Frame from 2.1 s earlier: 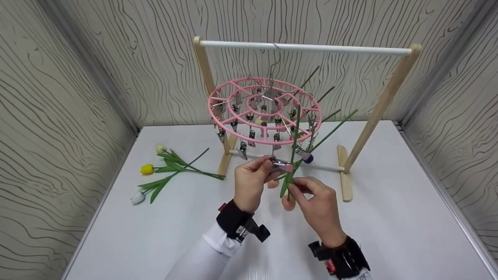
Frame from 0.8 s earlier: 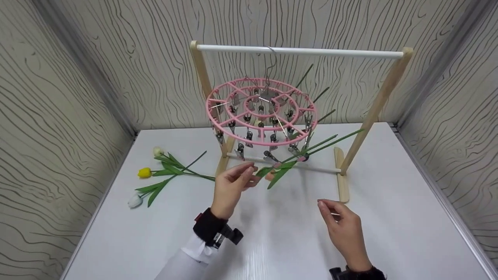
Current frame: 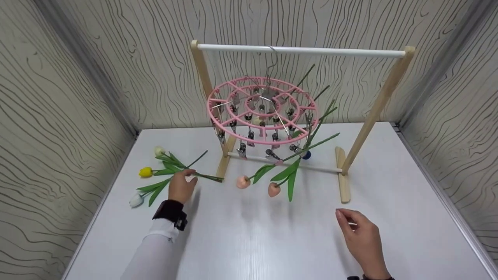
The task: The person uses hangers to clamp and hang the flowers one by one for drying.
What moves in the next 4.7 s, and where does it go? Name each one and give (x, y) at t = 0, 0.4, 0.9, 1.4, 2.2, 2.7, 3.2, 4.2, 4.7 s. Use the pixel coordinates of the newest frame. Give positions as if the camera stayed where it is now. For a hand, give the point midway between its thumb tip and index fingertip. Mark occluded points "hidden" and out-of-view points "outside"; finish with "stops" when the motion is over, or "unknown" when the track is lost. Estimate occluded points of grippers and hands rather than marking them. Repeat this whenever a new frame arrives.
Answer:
yellow tulip: (176, 172) (178, 171) (184, 177) (192, 183) (209, 174) (253, 202) (275, 207) (290, 209) (295, 210)
left hand: (203, 180) (188, 180) (193, 186) (201, 189) (225, 182) (267, 212) (291, 220) (242, 161) (250, 152)
right hand: (343, 217) (355, 223) (356, 223) (354, 224) (339, 225) (310, 234) (299, 230) (300, 232) (305, 236)

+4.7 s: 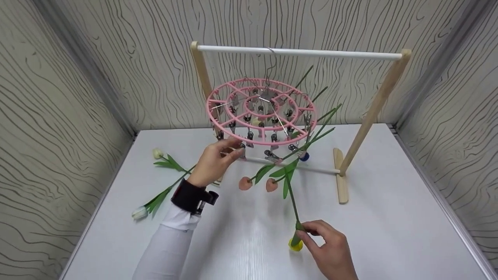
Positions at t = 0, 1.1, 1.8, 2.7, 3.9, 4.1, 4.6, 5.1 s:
yellow tulip: (295, 209) (300, 199) (296, 175) (295, 170) (295, 163) stops
left hand: (250, 153) (273, 167) (283, 171) (284, 172) (278, 169) (277, 171) (258, 186) (212, 181)
right hand: (304, 236) (307, 226) (301, 200) (298, 194) (319, 205) (322, 206) (335, 211) (350, 221)

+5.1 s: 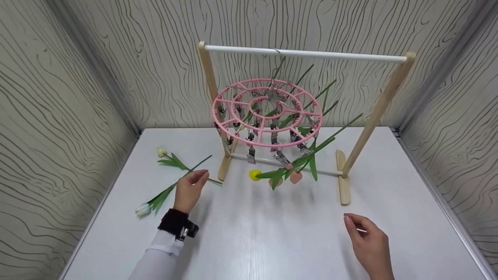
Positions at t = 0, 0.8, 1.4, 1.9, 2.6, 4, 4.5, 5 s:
pale blue tulip: (173, 186) (174, 184) (185, 191) (196, 203) (216, 208) (238, 202) (262, 204) (279, 208)
left hand: (215, 179) (188, 188) (193, 195) (206, 203) (228, 206) (243, 204) (267, 207) (285, 212)
right hand: (351, 222) (371, 223) (377, 222) (375, 222) (375, 225) (358, 228) (330, 224) (302, 223)

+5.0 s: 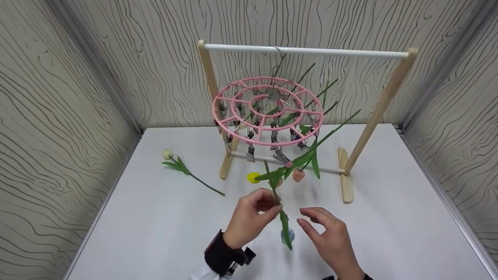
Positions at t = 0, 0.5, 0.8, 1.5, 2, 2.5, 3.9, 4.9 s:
pale blue tulip: (279, 207) (291, 206) (291, 207) (294, 208) (295, 207) (297, 201) (299, 171) (298, 163)
left hand: (286, 210) (296, 212) (290, 204) (260, 158) (271, 163) (274, 165) (289, 170) (289, 170)
right hand: (304, 222) (297, 221) (297, 221) (303, 226) (303, 223) (304, 220) (302, 191) (312, 194)

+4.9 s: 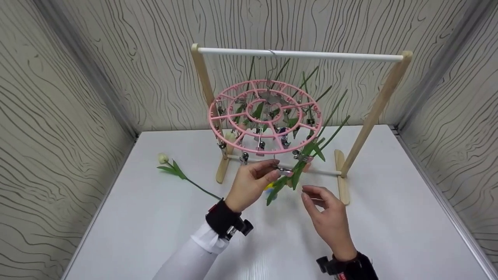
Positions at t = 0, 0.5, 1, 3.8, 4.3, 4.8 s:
pale blue tulip: (293, 171) (286, 168) (252, 162) stops
cream white tulip: (187, 179) (187, 179) (187, 179) (198, 196) (225, 200) (252, 201)
left hand: (285, 175) (277, 173) (249, 191) (239, 209) (253, 206) (267, 201)
right hand: (309, 198) (321, 209) (329, 215) (356, 220) (348, 226) (333, 227)

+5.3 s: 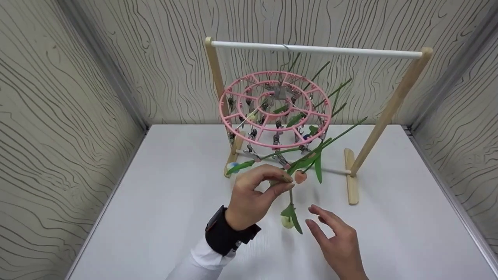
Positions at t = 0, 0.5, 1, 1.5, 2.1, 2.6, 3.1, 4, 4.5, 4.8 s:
cream white tulip: (291, 198) (294, 198) (295, 206) (312, 206) (318, 205) (321, 205) (322, 204) (307, 189) (306, 178) (306, 173)
left hand: (295, 189) (294, 186) (286, 186) (223, 140) (237, 136) (253, 149) (272, 159) (291, 173) stops
right hand: (315, 219) (305, 217) (302, 225) (317, 226) (322, 225) (324, 225) (324, 225) (310, 210) (308, 198) (307, 193)

